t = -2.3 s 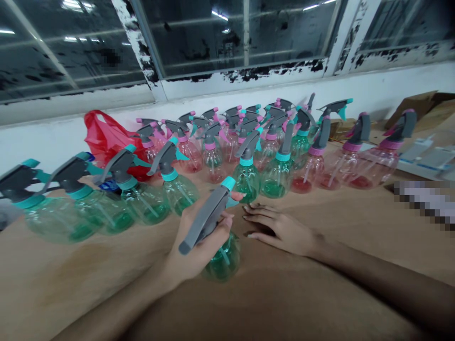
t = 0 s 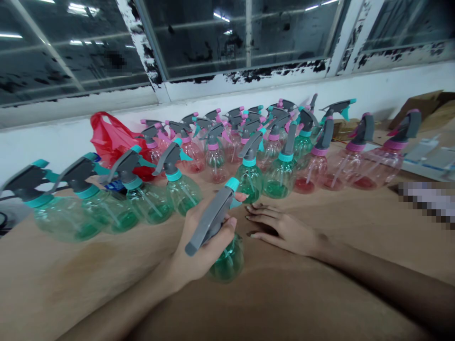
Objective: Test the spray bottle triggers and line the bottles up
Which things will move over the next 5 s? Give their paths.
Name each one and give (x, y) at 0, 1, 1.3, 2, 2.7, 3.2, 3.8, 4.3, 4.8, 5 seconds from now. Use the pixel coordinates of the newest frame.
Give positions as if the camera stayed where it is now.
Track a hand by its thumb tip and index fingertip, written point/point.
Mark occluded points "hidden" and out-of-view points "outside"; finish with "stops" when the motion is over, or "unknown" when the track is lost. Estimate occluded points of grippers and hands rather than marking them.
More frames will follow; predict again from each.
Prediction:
left hand: (232, 218)/(243, 201) (233, 219)/(243, 208) (235, 217)/(244, 199) (235, 219)/(245, 202) (235, 218)/(246, 200) (233, 220)/(243, 216) (237, 218)/(247, 200) (237, 219)/(248, 200) (238, 220)/(248, 201) (236, 221)/(248, 205)

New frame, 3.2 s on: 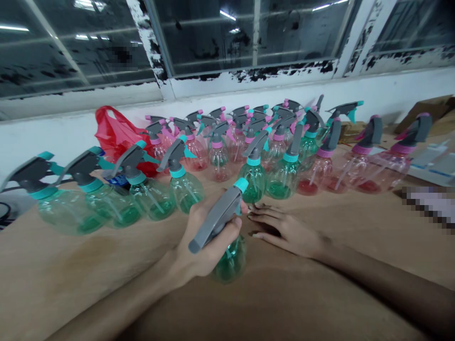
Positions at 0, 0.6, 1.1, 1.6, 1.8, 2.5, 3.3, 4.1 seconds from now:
green spray bottle with grey trigger head: (225, 234) (226, 235) (224, 235) (224, 235) (224, 235) (228, 238) (223, 233) (219, 178)
left hand: (237, 218)/(247, 215) (241, 217)/(251, 199) (241, 218)/(252, 199) (242, 219)/(253, 200) (240, 220)/(252, 204) (244, 221)/(257, 201) (243, 234)/(227, 185) (227, 273)/(227, 241)
right hand: (257, 239)/(248, 218) (258, 238)/(248, 218) (258, 238)/(248, 218) (258, 238)/(248, 218) (258, 238)/(248, 218) (259, 236)/(249, 220) (215, 270)/(224, 224) (211, 194)/(224, 172)

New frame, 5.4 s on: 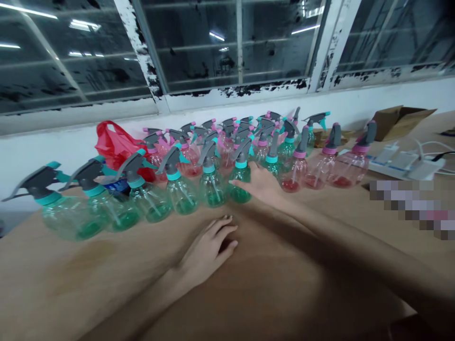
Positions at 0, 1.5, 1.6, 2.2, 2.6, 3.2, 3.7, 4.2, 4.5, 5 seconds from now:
green spray bottle with grey trigger head: (241, 171) (225, 220) (226, 215) stops
left hand: (234, 241)/(238, 230) (237, 207)/(249, 187) (237, 204)/(249, 184) (238, 206)/(252, 183) (237, 204)/(247, 189) (234, 203)/(246, 200) (235, 205)/(245, 189) (236, 202)/(245, 191) (236, 202)/(245, 188) (235, 204)/(243, 199)
right hand: (232, 180)/(246, 170) (261, 236)/(253, 216) (260, 235)/(251, 214) (257, 233)/(246, 212) stops

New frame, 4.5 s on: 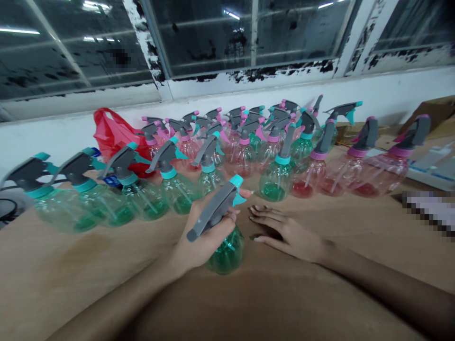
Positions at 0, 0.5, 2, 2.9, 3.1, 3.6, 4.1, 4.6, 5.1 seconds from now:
left hand: (234, 212)/(246, 195) (233, 215)/(244, 208) (234, 215)/(247, 202) (231, 213)/(238, 213) (230, 213)/(237, 214) (232, 212)/(239, 215) (231, 214)/(238, 216) (230, 214)/(240, 210) (232, 213)/(243, 205)

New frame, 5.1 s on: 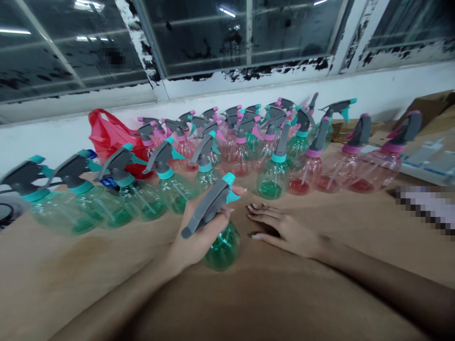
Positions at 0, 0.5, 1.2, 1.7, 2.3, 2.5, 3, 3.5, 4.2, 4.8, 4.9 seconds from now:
green spray bottle with grey trigger head: (217, 224) (216, 226) (216, 224) (216, 225) (216, 225) (216, 225) (216, 221) (216, 221) (224, 213) (247, 191) (244, 189)
left hand: (229, 212)/(240, 204) (228, 211)/(231, 211) (228, 210)/(232, 213) (228, 211)/(231, 214) (227, 211)/(231, 214) (227, 211)/(230, 214) (229, 204)/(235, 190) (229, 203)/(237, 188) (235, 195)/(243, 187) (260, 179)/(255, 164) (251, 190)/(242, 164)
right hand: (258, 239)/(246, 217) (257, 240)/(246, 217) (257, 239)/(246, 217) (257, 239)/(246, 217) (258, 239)/(246, 217) (257, 239)/(247, 217) (257, 239)/(247, 217) (256, 239)/(247, 217) (257, 239)/(249, 208) (240, 218)/(249, 194) (240, 211)/(249, 190)

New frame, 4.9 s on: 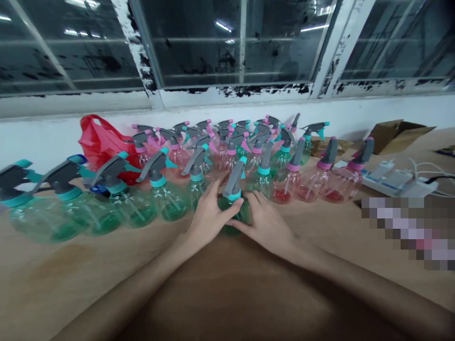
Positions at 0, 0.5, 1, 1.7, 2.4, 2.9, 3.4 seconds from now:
green spray bottle with grey trigger head: (232, 199) (231, 182) (232, 175) stops
green spray bottle with grey trigger head: (263, 175) (263, 175) (263, 175) (262, 175) (262, 202) (247, 231) (240, 229)
left hand: (239, 200)/(232, 176) (204, 247)/(210, 235) (216, 243)/(222, 233) (235, 243)/(240, 231) (259, 212)/(249, 193) (266, 219)/(266, 198) (250, 218)/(263, 200)
right hand: (228, 219)/(238, 200) (228, 198)/(236, 177) (236, 193)/(241, 176) (254, 183)/(268, 167) (255, 218)/(269, 203) (231, 273)/(248, 226) (264, 246)/(261, 215)

